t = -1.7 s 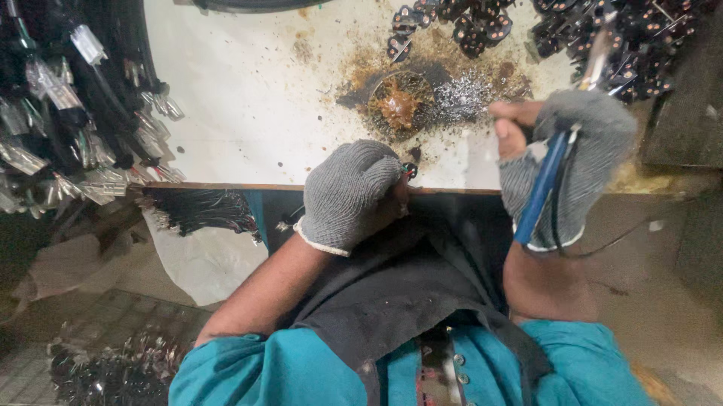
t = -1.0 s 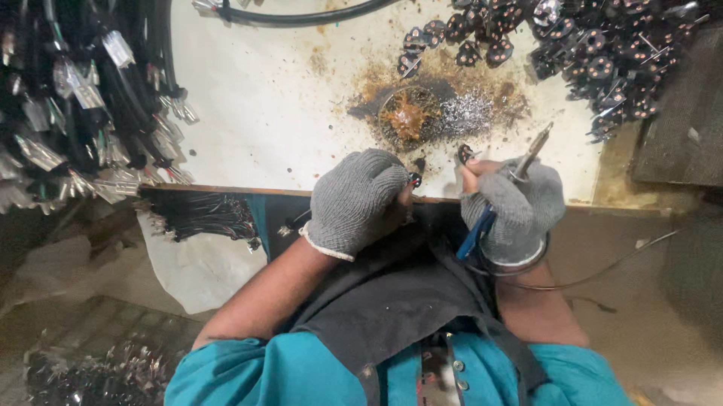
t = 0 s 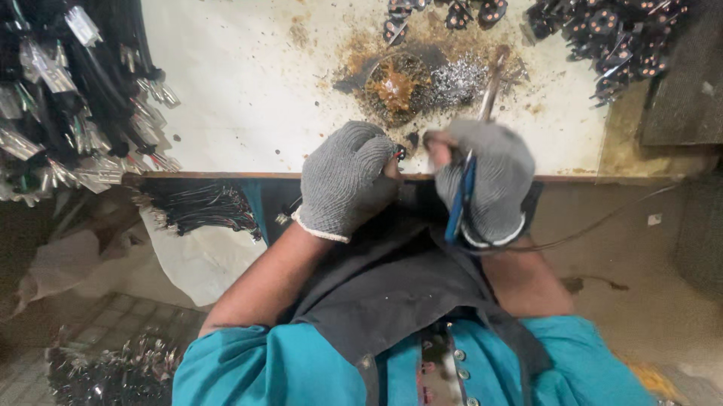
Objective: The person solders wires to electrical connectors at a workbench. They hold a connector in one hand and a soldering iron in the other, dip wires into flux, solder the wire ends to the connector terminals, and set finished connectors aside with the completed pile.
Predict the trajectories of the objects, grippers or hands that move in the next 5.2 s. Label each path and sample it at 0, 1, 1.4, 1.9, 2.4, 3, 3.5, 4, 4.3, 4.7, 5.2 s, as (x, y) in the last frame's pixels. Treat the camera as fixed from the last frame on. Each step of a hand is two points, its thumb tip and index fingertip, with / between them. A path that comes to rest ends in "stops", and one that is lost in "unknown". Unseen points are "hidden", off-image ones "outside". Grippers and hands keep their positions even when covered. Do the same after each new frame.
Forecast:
blue-handled soldering iron: (476, 152) (445, 169) (478, 163) (488, 176) (460, 159) (470, 162) (467, 161) (465, 162) (495, 176) (506, 218) (485, 225)
black cable with round connector: (384, 162) (388, 160) (391, 161) (379, 184) hidden hidden hidden hidden hidden hidden hidden
black cable with red and green wires: hidden hidden hidden hidden hidden hidden hidden (32, 7) (286, 149) (381, 240) (400, 226)
round black connector: (430, 139) (432, 133) (431, 135) (437, 133) (430, 120) (420, 140) stops
left hand: (392, 159)/(387, 154) (397, 157)/(389, 157) (399, 161)/(391, 161) (379, 208)/(376, 153) outside (12, 38)/outside (6, 13)/outside (54, 36)/outside (263, 194)/(252, 181) (335, 269)/(340, 249) (386, 250)/(398, 221)
right hand: (436, 144)/(445, 142) (420, 164)/(414, 154) (426, 146)/(434, 134) (425, 168)/(444, 147) (441, 153)/(445, 146) (420, 156)/(430, 132) (417, 155)/(431, 133) (419, 157)/(435, 139) (432, 177)/(455, 138) (436, 216)/(438, 211) (422, 219)/(425, 206)

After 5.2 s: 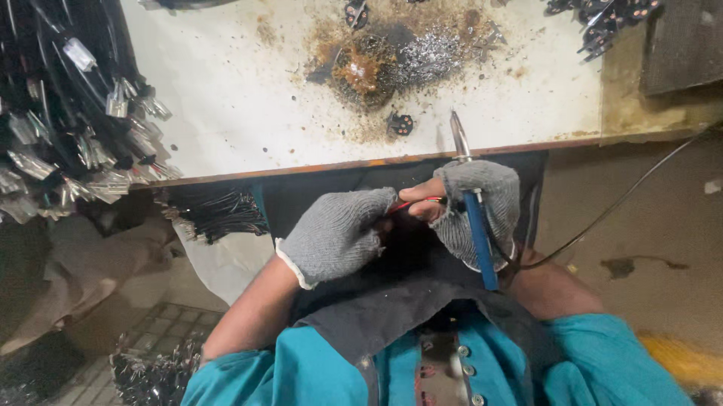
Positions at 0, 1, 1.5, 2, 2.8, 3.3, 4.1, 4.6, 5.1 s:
blue-handled soldering iron: (472, 201) (490, 185) (484, 185) (478, 177) (474, 129) (465, 130) (439, 145) (459, 176) (457, 197)
black cable with red and green wires: (390, 211) (388, 184) (381, 194) (386, 197) (303, 100) (308, 97) (344, 164) (383, 154) (386, 151)
left hand: (381, 237)/(391, 207) (396, 191)/(384, 181) (402, 200)/(393, 191) (398, 206)/(391, 196) (333, 91)/(315, 91) (337, 93)/(318, 93) (371, 154)/(359, 153) (385, 168)/(383, 147) (383, 160)/(378, 143)
right hand: (408, 201)/(410, 188) (414, 185)/(429, 182) (412, 194)/(423, 187) (414, 187)/(419, 185) (419, 123)/(425, 119) (413, 125)/(423, 118) (391, 152)/(407, 133) (429, 202)/(440, 154) (431, 195)/(431, 177)

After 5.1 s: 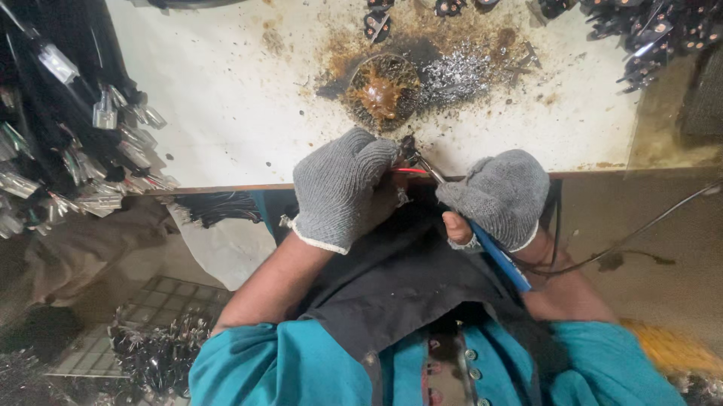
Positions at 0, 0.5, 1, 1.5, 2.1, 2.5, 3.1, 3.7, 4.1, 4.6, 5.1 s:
blue-handled soldering iron: (469, 220) (461, 226) (465, 219) (460, 224) (465, 223) (486, 198) (474, 170) (493, 177) (498, 179) (485, 187) (492, 188)
black cable with red and green wires: (398, 170) (399, 171) (399, 171) (400, 171) (401, 170) (397, 170) (401, 169) (392, 179) (402, 189) (396, 174) (397, 180)
round black connector: (408, 151) (408, 151) (408, 151) (408, 151) (408, 151) (408, 151) (407, 151) (409, 166) (411, 170) (407, 142) (404, 140)
left hand: (394, 179)/(391, 163) (398, 184)/(393, 160) (398, 180)/(397, 157) (399, 181)/(393, 162) (400, 178)/(393, 161) (404, 178)/(393, 163) (401, 181)/(395, 161) (403, 191)/(400, 165) (402, 197)/(397, 188) (394, 174)/(386, 178) (396, 187)/(391, 185)
right hand: (441, 215)/(443, 196) (448, 224)/(442, 210) (448, 218)/(444, 199) (448, 221)/(437, 204) (446, 215)/(437, 199) (460, 194)/(470, 178) (429, 165)/(423, 150) (425, 176)/(430, 173) (429, 188)/(437, 179) (421, 194)/(428, 175) (422, 187)/(430, 182)

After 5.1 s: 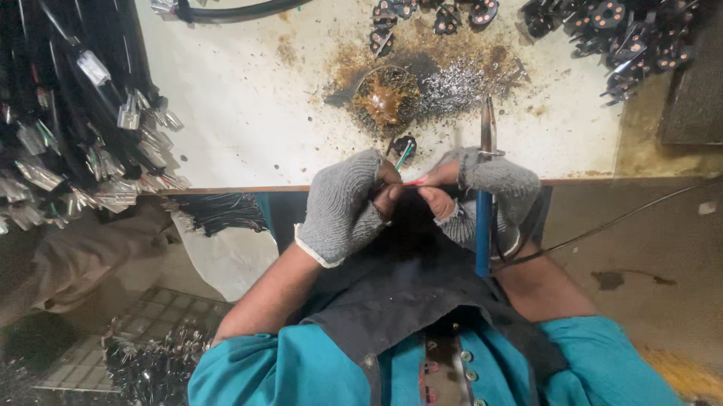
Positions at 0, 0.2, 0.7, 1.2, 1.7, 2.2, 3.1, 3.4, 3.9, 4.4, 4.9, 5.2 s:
blue-handled soldering iron: (486, 189) (485, 187) (487, 187) (486, 182) (485, 178) (487, 181) (483, 194) (486, 192) (509, 196) (494, 171) (486, 169) (483, 171)
black cable with red and green wires: (398, 183) (397, 185) (398, 190) (396, 189) (397, 189) (395, 186) (395, 186) (396, 188) (344, 179) (318, 119) stops
round black connector: (404, 145) (408, 148) (411, 151) (411, 152) (412, 153) (412, 152) (410, 151) (409, 149) (338, 120) (325, 77) stops
left hand: (397, 190)/(392, 187) (396, 194)/(390, 190) (408, 201)/(405, 189) (403, 206)/(397, 193) (409, 199)/(402, 189) (406, 196)/(398, 189) (406, 192)/(399, 186) (406, 202)/(399, 191) (375, 169)/(353, 180) (344, 118)/(331, 118) (342, 117)/(332, 115) (339, 116)/(326, 124)
right hand: (421, 189)/(428, 184) (418, 180)/(426, 180) (420, 193)/(430, 186) (419, 196)/(429, 179) (426, 189)/(438, 187) (417, 189)/(425, 180) (421, 198)/(429, 179) (422, 187)/(429, 185) (439, 170)/(451, 172) (440, 150)/(447, 149) (435, 153)/(446, 159) (431, 152)/(438, 149)

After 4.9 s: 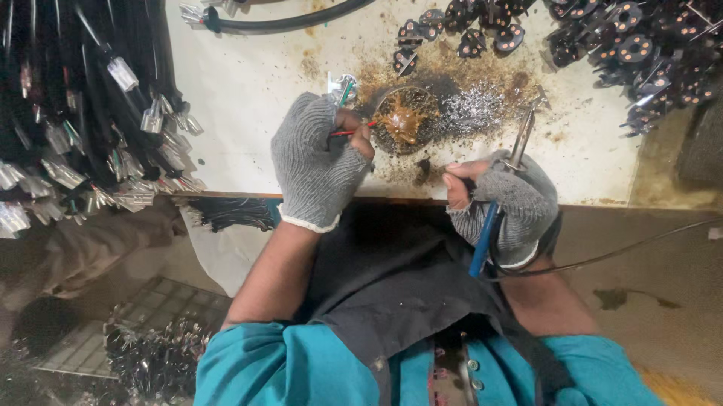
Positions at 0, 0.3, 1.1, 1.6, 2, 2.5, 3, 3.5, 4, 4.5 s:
blue-handled soldering iron: (502, 194) (498, 194) (481, 215) (464, 204) (460, 201) (461, 208) (469, 246) (461, 246) (471, 244) (462, 246)
black cable with red and green wires: (338, 131) (339, 134) (405, 240) (400, 187) stops
round black connector: (345, 88) (343, 90) (443, 202) (419, 183) (418, 181) stops
left hand: (361, 132)/(351, 130) (358, 131)/(345, 139) (413, 260)/(404, 245) (403, 202)/(394, 187) (407, 201)/(401, 184) (411, 183)/(403, 179) (411, 191)/(405, 181) (409, 196)/(404, 187) (410, 188)/(405, 179) (409, 201)/(404, 182)
right hand: (450, 173)/(462, 181) (447, 172)/(454, 170) (437, 209)/(443, 197) (422, 197)/(433, 187) (430, 194)/(429, 179) (418, 197)/(435, 186) (449, 231)/(443, 220) (447, 243)/(445, 241) (451, 235)/(447, 220) (447, 245)/(438, 229)

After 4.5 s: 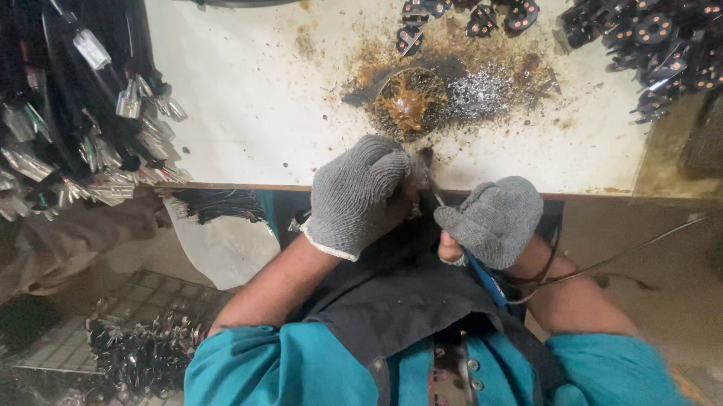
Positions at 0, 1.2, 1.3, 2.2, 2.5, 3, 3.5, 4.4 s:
blue-handled soldering iron: (461, 237) (500, 214) (516, 213) (530, 191) (495, 189) (540, 39) (517, 179) (503, 195)
left hand: (410, 191)/(405, 172) (416, 172)/(408, 168) (417, 172)/(407, 170) (411, 179)/(411, 167) (414, 176)/(408, 171) stops
right hand: (445, 236)/(436, 219) (465, 224)/(472, 194) (482, 229)/(485, 175) (459, 175)/(463, 167) (452, 168)/(453, 155) (521, 18)/outside (460, 179)/(489, 156) (473, 164)/(479, 156)

